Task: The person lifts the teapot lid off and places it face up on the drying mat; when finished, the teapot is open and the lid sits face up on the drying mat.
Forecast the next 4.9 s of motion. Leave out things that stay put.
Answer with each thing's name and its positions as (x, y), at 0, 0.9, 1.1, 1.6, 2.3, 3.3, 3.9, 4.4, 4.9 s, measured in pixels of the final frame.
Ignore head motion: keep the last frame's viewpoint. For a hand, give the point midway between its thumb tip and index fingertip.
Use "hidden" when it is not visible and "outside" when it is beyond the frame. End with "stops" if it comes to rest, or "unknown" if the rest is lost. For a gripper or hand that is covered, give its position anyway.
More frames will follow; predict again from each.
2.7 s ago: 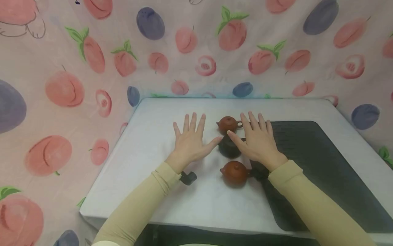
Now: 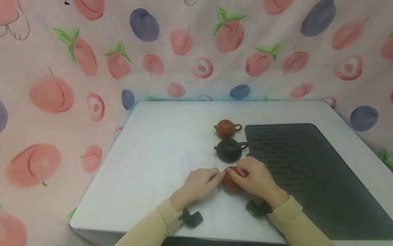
brown clay teapot lid: (234, 172) (234, 172) (234, 172) (247, 157) (258, 150) (276, 153) (313, 151) (332, 153) (346, 160)
right hand: (238, 173) (237, 174) (237, 174) (247, 153) (259, 141) (270, 153) (306, 150) (326, 149) (343, 159)

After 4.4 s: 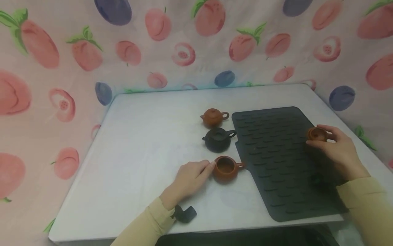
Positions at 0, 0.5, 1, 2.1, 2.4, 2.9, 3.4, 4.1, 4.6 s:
brown clay teapot lid: (317, 135) (329, 141) (326, 142) stops
right hand: (311, 132) (326, 140) (327, 139) (325, 140) (325, 140) (325, 139) (325, 139) (326, 139) (328, 137)

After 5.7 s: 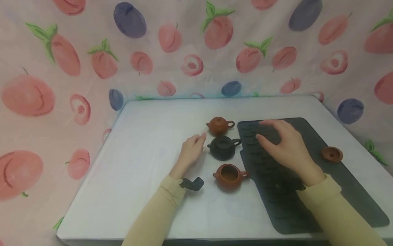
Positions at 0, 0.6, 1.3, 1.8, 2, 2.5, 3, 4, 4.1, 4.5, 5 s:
black teapot lid: (222, 143) (222, 143) (222, 143) (222, 142) (222, 142) (224, 141) (236, 136) (255, 134) (256, 134) (262, 138) (276, 144)
left hand: (205, 139) (209, 146) stops
right hand: (260, 130) (227, 133) (223, 142) (223, 142) (224, 142) (227, 137) (239, 132) (260, 130) (262, 130) (266, 132) (271, 143)

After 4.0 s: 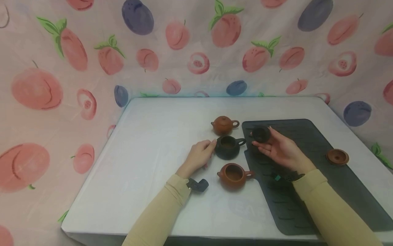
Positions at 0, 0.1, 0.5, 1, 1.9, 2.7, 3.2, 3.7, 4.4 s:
black teapot lid: (260, 134) (261, 134) (268, 138) (281, 145) (312, 152) (309, 156) stops
right hand: (266, 130) (268, 130) (271, 132) (276, 143) (310, 148) stops

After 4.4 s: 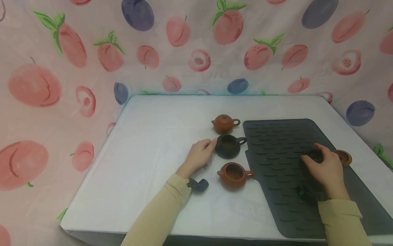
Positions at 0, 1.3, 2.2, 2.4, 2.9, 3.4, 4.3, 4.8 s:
left hand: (215, 146) (214, 145) (207, 131) (208, 125) (215, 122) stops
right hand: (312, 149) (315, 143) (267, 114) (251, 113) (229, 114) (225, 117) stops

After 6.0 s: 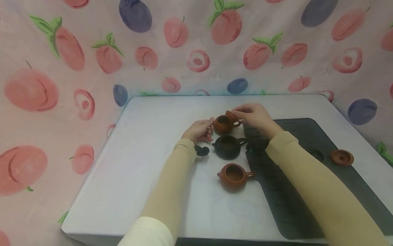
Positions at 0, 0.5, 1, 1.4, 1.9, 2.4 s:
brown clay teapot lid: (232, 117) (245, 122) (253, 128) (272, 129) (285, 140) (280, 155)
right hand: (233, 112) (245, 117) (255, 123) (268, 129) (281, 139) (276, 152)

